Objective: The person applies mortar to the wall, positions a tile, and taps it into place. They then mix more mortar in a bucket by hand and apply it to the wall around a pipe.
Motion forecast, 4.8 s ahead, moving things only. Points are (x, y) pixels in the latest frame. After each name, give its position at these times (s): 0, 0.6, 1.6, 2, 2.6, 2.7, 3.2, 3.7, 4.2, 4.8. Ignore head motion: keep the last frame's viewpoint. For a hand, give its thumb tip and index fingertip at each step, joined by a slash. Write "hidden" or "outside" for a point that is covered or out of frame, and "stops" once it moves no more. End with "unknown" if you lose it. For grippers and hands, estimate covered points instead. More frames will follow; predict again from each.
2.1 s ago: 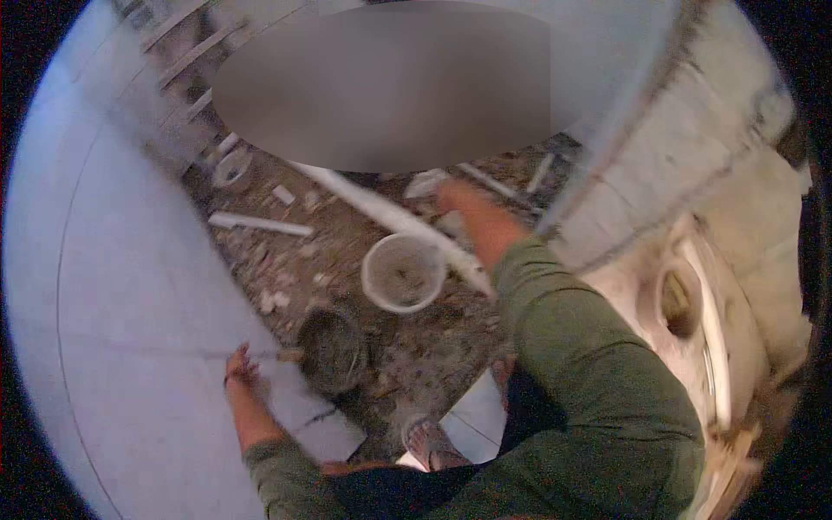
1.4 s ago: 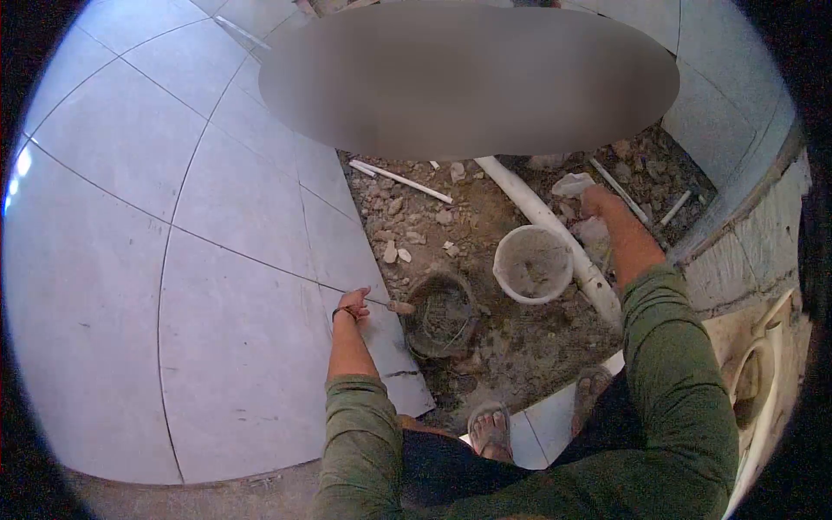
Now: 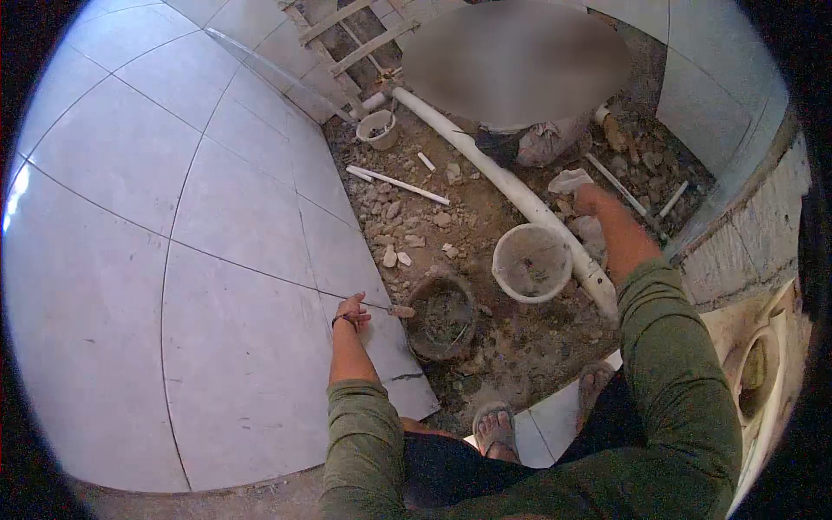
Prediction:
left hand: (364, 293)/(361, 301) (361, 294)/(359, 300) (199, 250)/(190, 249) (272, 247)/(264, 251) (337, 270)/(324, 276) (349, 264)/(342, 267) (385, 311)/(381, 314) (382, 315)/(382, 301) (373, 319)/(374, 308) (375, 319)/(378, 306)
right hand: (579, 208)/(585, 207) (570, 213)/(555, 195) (568, 204)/(553, 187) (558, 209)/(553, 196) (565, 208)/(557, 198) (569, 210)/(561, 201) (585, 215)/(581, 204) (587, 216)/(578, 201) (577, 203)/(565, 193) (579, 208)/(576, 199)

